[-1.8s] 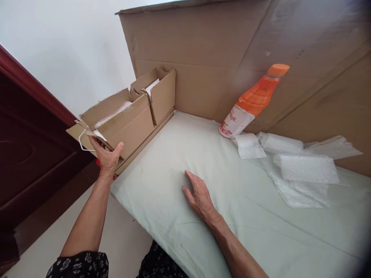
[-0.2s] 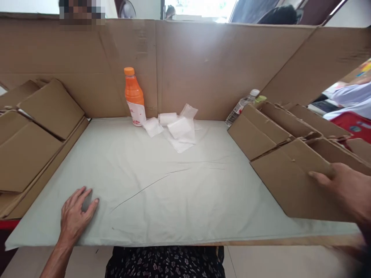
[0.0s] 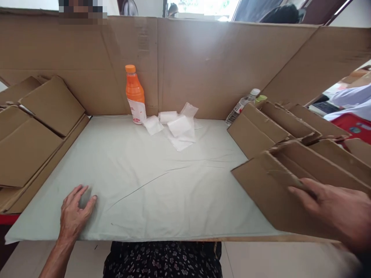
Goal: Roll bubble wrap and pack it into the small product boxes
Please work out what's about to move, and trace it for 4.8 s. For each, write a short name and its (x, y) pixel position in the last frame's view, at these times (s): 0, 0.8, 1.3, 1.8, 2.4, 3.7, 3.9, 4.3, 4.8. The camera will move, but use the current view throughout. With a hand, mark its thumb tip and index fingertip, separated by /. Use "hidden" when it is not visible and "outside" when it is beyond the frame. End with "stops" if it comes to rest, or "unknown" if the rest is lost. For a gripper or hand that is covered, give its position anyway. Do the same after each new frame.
cardboard box with red snack packets: (293, 189) (161, 169) (141, 148) (142, 142) (142, 147) (142, 134) stops
bubble wrap strip: (180, 126) (180, 126) (180, 126) hidden hidden (187, 145) (185, 147) (178, 166) (177, 175)
left hand: (94, 195)/(90, 187) (127, 203)/(117, 186) (127, 167)/(121, 163) (130, 163)/(122, 162) (127, 166)/(121, 167) (124, 160)/(112, 150) (120, 162)/(108, 154) (148, 183)/(151, 173) (163, 194)/(169, 195)
right hand: (281, 184)/(290, 194) (190, 198)/(193, 189) (168, 173)/(167, 157) (181, 125)/(175, 118) (172, 112)/(171, 111) (185, 150)/(187, 142) (188, 155)/(187, 153) (189, 164)/(191, 156) (186, 164)/(186, 162)

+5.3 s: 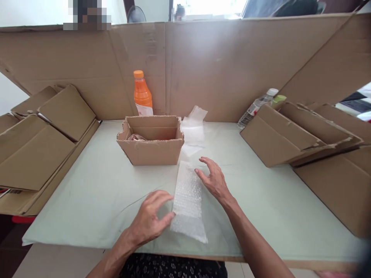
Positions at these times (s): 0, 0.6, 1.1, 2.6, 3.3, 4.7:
cardboard box with red snack packets: (152, 141) (150, 135) (146, 134) stops
bubble wrap strip: (188, 201) (188, 201) (188, 201) (150, 194) (164, 205) (169, 201)
bubble wrap strip: (192, 132) (192, 132) (189, 135) (189, 140) stops
left hand: (167, 210)/(171, 198) (135, 153)/(129, 149) (138, 178)/(135, 173) (145, 201)/(144, 190) (150, 200)/(155, 190) (157, 231)/(168, 222)
right hand: (196, 170)/(197, 160) (171, 151)/(171, 143) (197, 130)/(201, 126) (192, 141)/(193, 129) (187, 192)/(191, 196) (193, 230)/(181, 221)

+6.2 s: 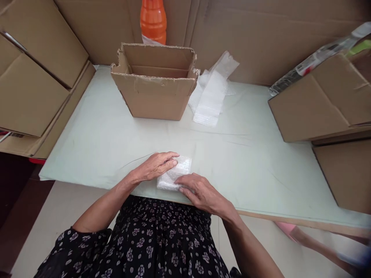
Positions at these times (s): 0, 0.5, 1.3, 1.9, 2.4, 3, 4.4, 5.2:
cardboard box with red snack packets: (157, 83) (157, 83) (157, 83) (157, 83) (159, 80) (161, 77) (107, 84) (89, 56)
bubble wrap strip: (175, 174) (176, 171) (174, 175) (200, 137) (164, 85) (77, 48) stops
left hand: (176, 161)/(181, 157) (171, 162)/(176, 151) (168, 173)/(171, 153) (135, 94)/(138, 73) (136, 97)/(143, 92) (128, 98)/(117, 72) (121, 126)/(106, 114) (107, 99)/(94, 91)
right hand: (180, 187)/(173, 184) (181, 167)/(181, 167) (180, 176)/(181, 161) (205, 134)/(208, 136) (170, 75)/(170, 77) (187, 60)/(182, 60) unknown

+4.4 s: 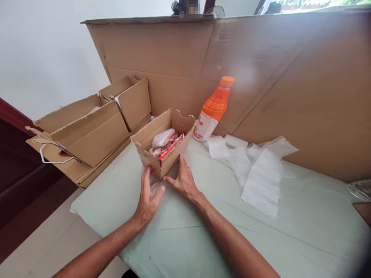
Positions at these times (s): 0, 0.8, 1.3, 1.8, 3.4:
cardboard box with red snack packets: (164, 144) (152, 114) (149, 118) stops
cardboard box with white product carton: (364, 212) (364, 212) (364, 212) (364, 212) outside
left hand: (162, 185)/(151, 166) (152, 146)/(144, 136) (155, 152)/(149, 142) (202, 266)/(210, 244) outside/(195, 249)

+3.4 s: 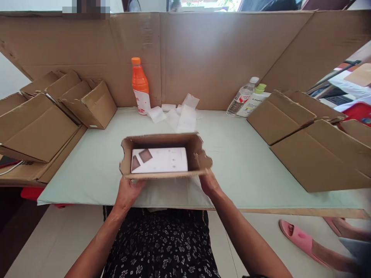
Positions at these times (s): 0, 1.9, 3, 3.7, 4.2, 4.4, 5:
cardboard box with white product carton: (165, 157) (149, 131) (151, 125) stops
bubble wrap strip: (187, 120) (187, 120) (185, 167) (183, 166) (183, 168) (181, 172) (179, 178)
left hand: (148, 173)/(144, 161) (137, 152)/(132, 144) (177, 180)/(179, 167) (176, 178)/(180, 164) (178, 178)/(182, 165) (174, 176)/(177, 165) (174, 180)/(172, 164)

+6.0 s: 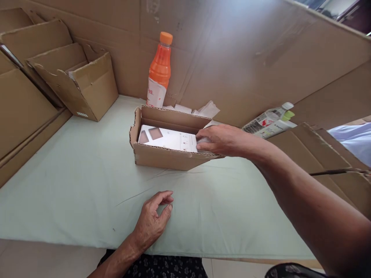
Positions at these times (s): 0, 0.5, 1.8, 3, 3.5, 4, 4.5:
cardboard box with white product carton: (173, 141) (173, 141) (8, 128) (119, 140) stops
cardboard box with maroon and blue snack bags: (348, 189) (348, 189) (348, 189) (348, 189) (285, 186) (238, 183) (203, 181)
left hand: (168, 205)/(173, 194) (154, 198)/(159, 190) (65, 184)/(28, 168) (125, 199)/(125, 185) (185, 220)/(195, 212) (170, 206)/(173, 193) (145, 204)/(139, 187)
right hand: (204, 145)/(202, 144) (222, 139)/(217, 134) (86, 143)/(93, 122) (192, 170)/(192, 161) unknown

